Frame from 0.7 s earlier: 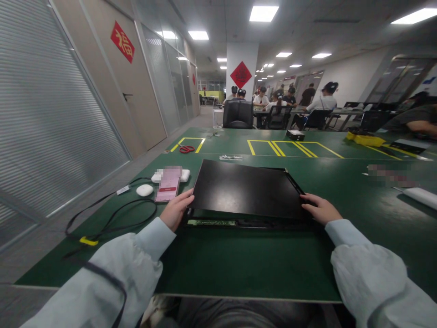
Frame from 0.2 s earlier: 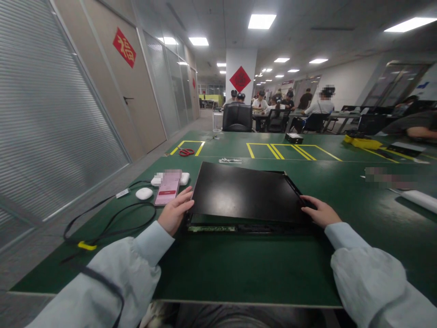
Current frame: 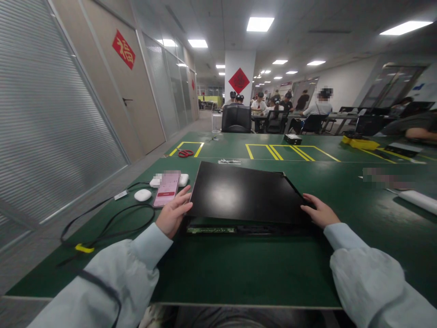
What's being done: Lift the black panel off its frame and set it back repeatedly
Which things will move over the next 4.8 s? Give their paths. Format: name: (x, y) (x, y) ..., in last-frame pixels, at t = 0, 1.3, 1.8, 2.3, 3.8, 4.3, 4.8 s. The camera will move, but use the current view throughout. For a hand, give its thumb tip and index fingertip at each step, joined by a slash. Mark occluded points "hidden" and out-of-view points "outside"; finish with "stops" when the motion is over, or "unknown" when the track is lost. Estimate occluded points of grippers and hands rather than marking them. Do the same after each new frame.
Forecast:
black flat panel: (244, 193) (262, 188) (308, 174) hidden hidden (298, 174) (266, 182)
left hand: (196, 203)/(196, 195) (194, 201)/(196, 196) (199, 209)/(198, 201) (199, 212)/(198, 203) (194, 214)/(200, 204) (195, 203)/(194, 196) (180, 191)/(192, 191)
right hand: (300, 205)/(299, 196) (322, 198)/(318, 189) (336, 195)/(343, 189) unknown

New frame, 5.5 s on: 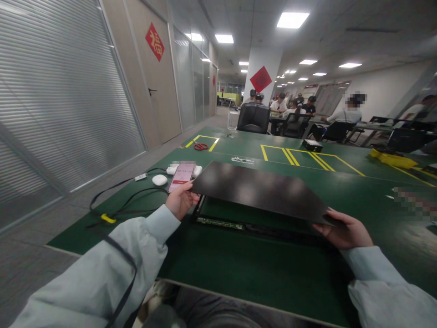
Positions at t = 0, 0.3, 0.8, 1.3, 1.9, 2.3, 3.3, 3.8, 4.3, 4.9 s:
left hand: (193, 185)/(195, 184) (188, 185)/(190, 181) (195, 189)/(200, 183) (198, 191)/(202, 184) (204, 196)/(209, 187) (207, 197)/(212, 190) (211, 199)/(212, 197) (211, 196)/(215, 187) stops
right hand: (323, 212)/(319, 202) (317, 213)/(315, 204) (319, 215)/(317, 205) (314, 214)/(318, 205) (310, 217)/(313, 212) (311, 217)/(313, 213) (314, 218)/(316, 214) (314, 219)/(314, 215) stops

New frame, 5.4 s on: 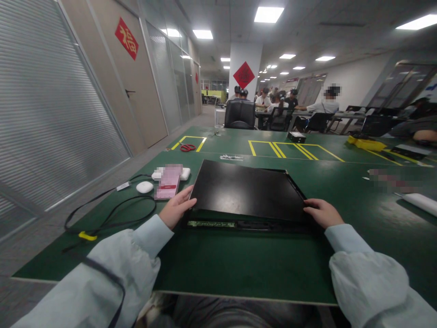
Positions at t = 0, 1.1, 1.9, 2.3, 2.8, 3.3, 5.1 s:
left hand: (199, 199)/(201, 187) (198, 211)/(197, 200) (198, 207)/(197, 196) (196, 207)/(198, 195) (196, 202)/(196, 185) (192, 197)/(188, 189) (198, 199)/(198, 188)

